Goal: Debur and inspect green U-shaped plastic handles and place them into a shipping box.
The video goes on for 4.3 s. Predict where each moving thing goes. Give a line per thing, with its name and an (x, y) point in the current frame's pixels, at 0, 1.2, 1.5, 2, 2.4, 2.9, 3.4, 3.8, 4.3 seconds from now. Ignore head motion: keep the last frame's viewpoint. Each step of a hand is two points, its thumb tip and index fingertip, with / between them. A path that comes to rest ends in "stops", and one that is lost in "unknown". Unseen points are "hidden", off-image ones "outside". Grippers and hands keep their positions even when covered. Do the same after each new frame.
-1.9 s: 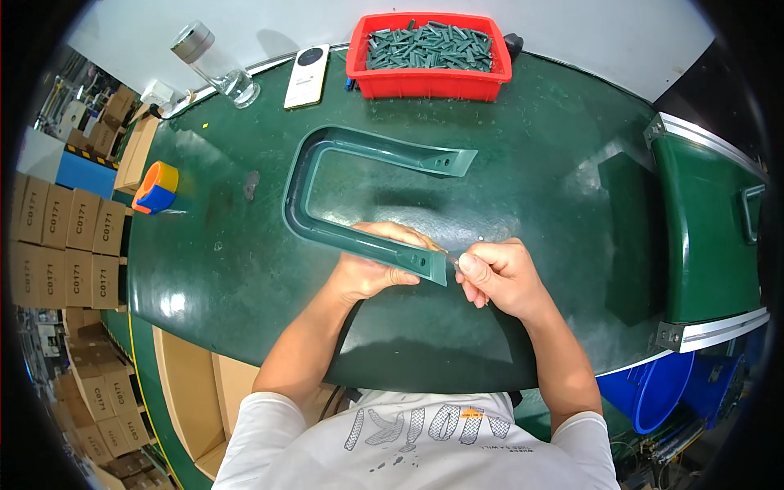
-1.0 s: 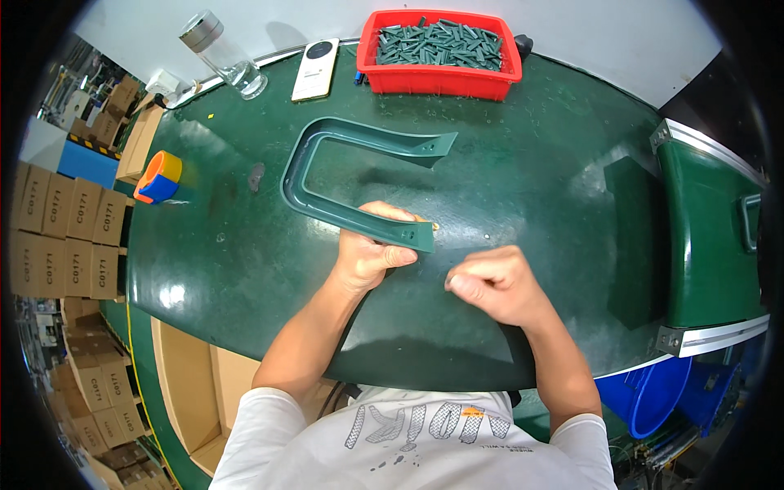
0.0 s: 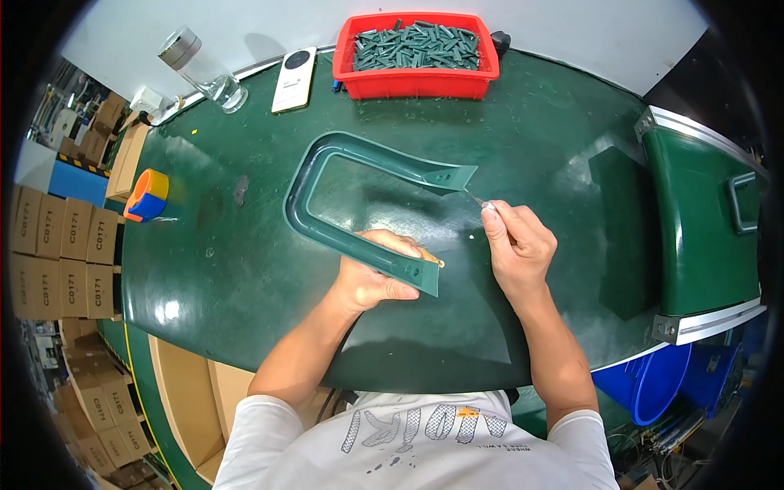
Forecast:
green U-shaped plastic handle: (301, 181) (303, 187) (298, 184) (304, 185) (319, 194) (309, 187) (319, 173) (331, 172) (333, 170)
yellow utility knife: (486, 206) (514, 194) (491, 209) (494, 206) (529, 184) (517, 249) (485, 242) (477, 219) (474, 265)
left hand: (415, 299)/(416, 252) (420, 318)/(422, 271) (415, 309)/(417, 260) (416, 315)/(418, 269) (421, 334)/(428, 286) (413, 326)/(421, 281) (412, 302)/(413, 258) (339, 233)/(378, 217) (328, 224)/(368, 217)
right hand: (485, 210)/(489, 203) (511, 198)/(515, 194) (489, 213)/(494, 209) (493, 208)/(498, 204) (532, 183)/(527, 186) (514, 208)/(502, 246) (495, 227)/(492, 259) (475, 226)/(465, 230) (455, 252)/(453, 237)

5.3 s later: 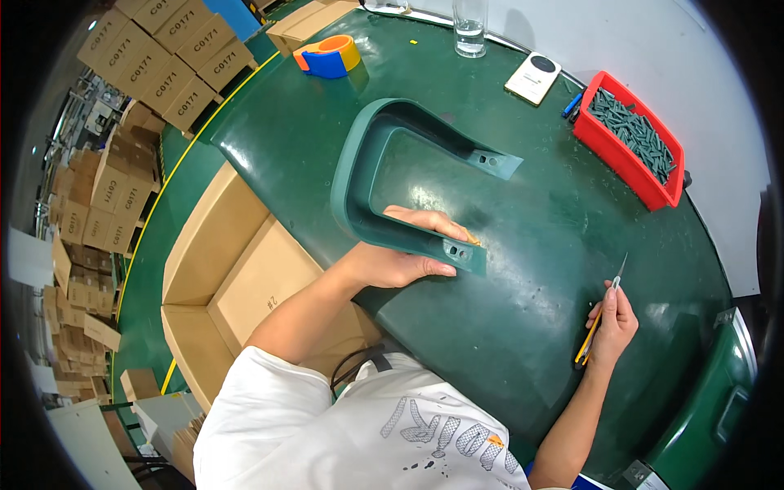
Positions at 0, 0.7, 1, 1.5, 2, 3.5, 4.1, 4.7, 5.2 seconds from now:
green U-shaped plastic handle: (356, 165) (215, 164) (236, 234) (266, 225) hidden (271, 243) stops
green U-shaped plastic handle: hidden hidden hidden hidden hidden (566, 278) (576, 272) (588, 280) (565, 261)
yellow utility knife: (598, 318) (599, 320) (600, 320) (602, 316) (622, 316) (601, 295) (605, 285) (597, 292) (692, 317)
left hand: (455, 273)/(466, 241) (329, 207)/(320, 194) (272, 260)/(269, 269) (301, 225)/(304, 231) (222, 200)/(218, 191) (553, 213)/(551, 209) (565, 245)/(562, 233) (568, 293)/(572, 267) (550, 201)/(549, 194)
right hand: (611, 289)/(604, 281) (611, 289)/(605, 280) (612, 288)/(607, 278) (613, 289)/(607, 279) (622, 331)/(630, 317) (581, 278)/(591, 269) (587, 262)/(588, 263) (584, 276)/(581, 282) (690, 246)/(683, 236)

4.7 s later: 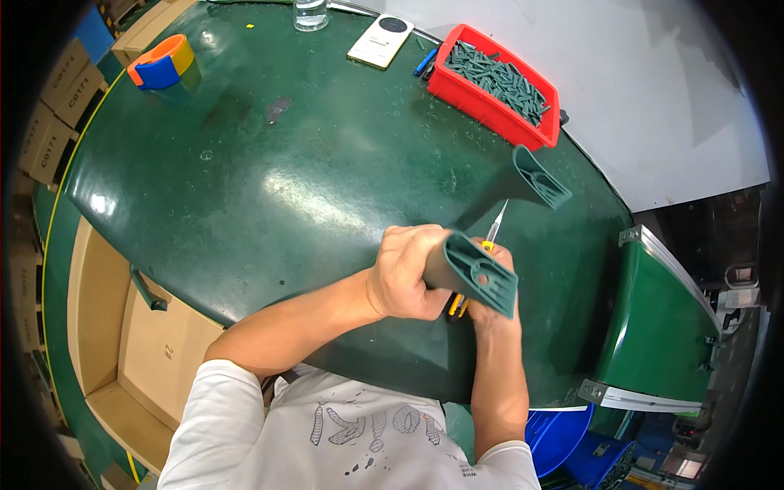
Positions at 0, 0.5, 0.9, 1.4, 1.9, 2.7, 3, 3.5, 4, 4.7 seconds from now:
green U-shaped plastic handle: (472, 245) (438, 242) (445, 265) (459, 183) (429, 148) (334, 132) (342, 132) (344, 130) (360, 134) (367, 138)
yellow utility knife: (485, 249) (604, 259) (490, 230) (481, 241) (476, 263) (493, 267) (483, 272) (481, 275) (482, 270) (473, 273)
left hand: (453, 264)/(450, 238) (409, 170)/(406, 163) (421, 176)/(435, 171) (436, 227)/(447, 197) (423, 244)/(438, 222) (433, 246)/(438, 211) (431, 264)/(441, 223) (435, 267)/(445, 228) (436, 275)/(447, 239) (439, 282)/(453, 244)
right hand: (465, 236)/(464, 243) (587, 190)/(576, 180) (474, 212)/(474, 226) (469, 244)/(460, 243) (467, 256)/(476, 256) (481, 261)/(486, 262) (472, 270)/(478, 271) (468, 273)/(474, 274) (472, 268)/(478, 268) (475, 273)/(469, 291)

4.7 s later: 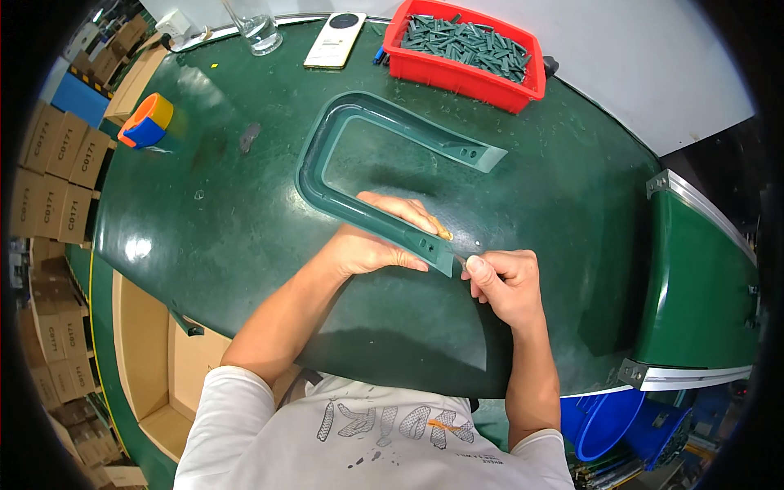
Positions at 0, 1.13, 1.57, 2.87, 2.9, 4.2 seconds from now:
green U-shaped plastic handle: (316, 147) (323, 128) (324, 129) (343, 140) (343, 140) (356, 143)
yellow utility knife: (468, 261) (488, 247) (487, 247) (509, 220) (510, 220) (530, 268)
left hand: (425, 277)/(435, 234) (426, 243)/(421, 205) (426, 242)/(421, 205) (424, 294)/(437, 248) (424, 295)/(437, 249) (416, 313)/(435, 270)
right hand: (467, 261)/(469, 280) (474, 250)/(485, 239) (473, 249)/(485, 239) (507, 224)/(512, 222) (507, 224)/(512, 222) (538, 228)/(517, 261)

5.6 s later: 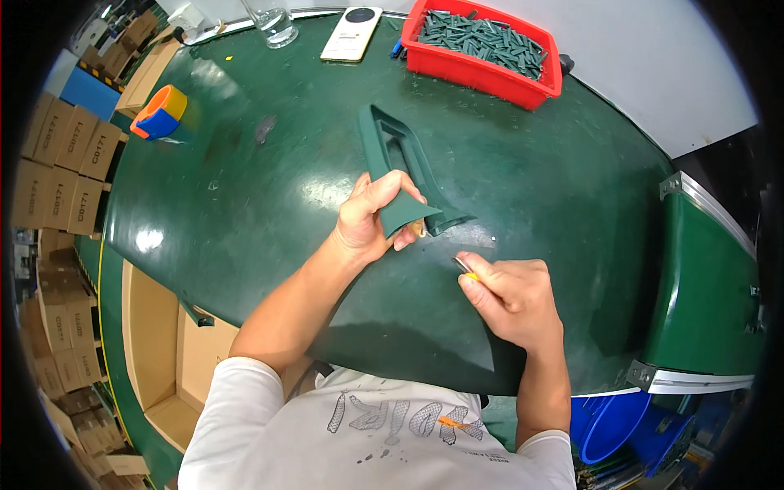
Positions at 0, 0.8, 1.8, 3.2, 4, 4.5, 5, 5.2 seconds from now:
green U-shaped plastic handle: (382, 129) (394, 146) (363, 138) (248, 335) (222, 317) (217, 317) (178, 356) (178, 356)
yellow utility knife: (470, 273) (454, 272) (525, 254) (533, 255) (528, 254) (515, 257) stops
left hand: (383, 176)/(413, 202) (409, 181)/(414, 215) (417, 180)/(416, 188) (216, 339)/(203, 337) (233, 326)/(237, 329) (221, 326)/(225, 330) (168, 246)/(175, 245) (260, 178)/(266, 180)
right hand: (468, 277)/(468, 256) (456, 281)/(454, 260) (531, 225)/(526, 210) (533, 226)/(531, 211) (527, 228)/(524, 214) (518, 228)/(513, 215) (513, 230)/(510, 217) (511, 227)/(507, 214)

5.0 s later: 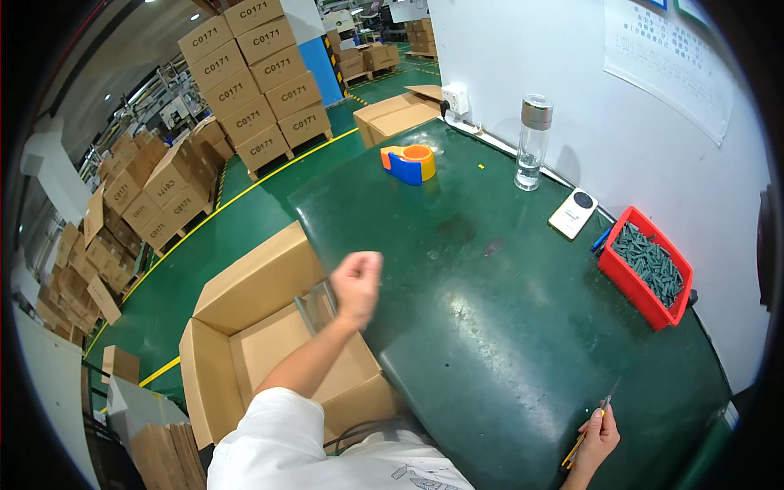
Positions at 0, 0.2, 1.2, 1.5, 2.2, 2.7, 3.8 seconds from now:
green U-shaped plastic handle: hidden hidden hidden hidden hidden (592, 405) (569, 375)
yellow utility knife: (586, 432) (586, 430) hidden hidden hidden (643, 387) (566, 374)
left hand: (371, 259)/(375, 263) (489, 280)/(489, 283) (566, 339)/(560, 342) (566, 334)/(560, 338) (563, 330)/(557, 334) (549, 370)/(575, 335) (558, 344)/(583, 301)

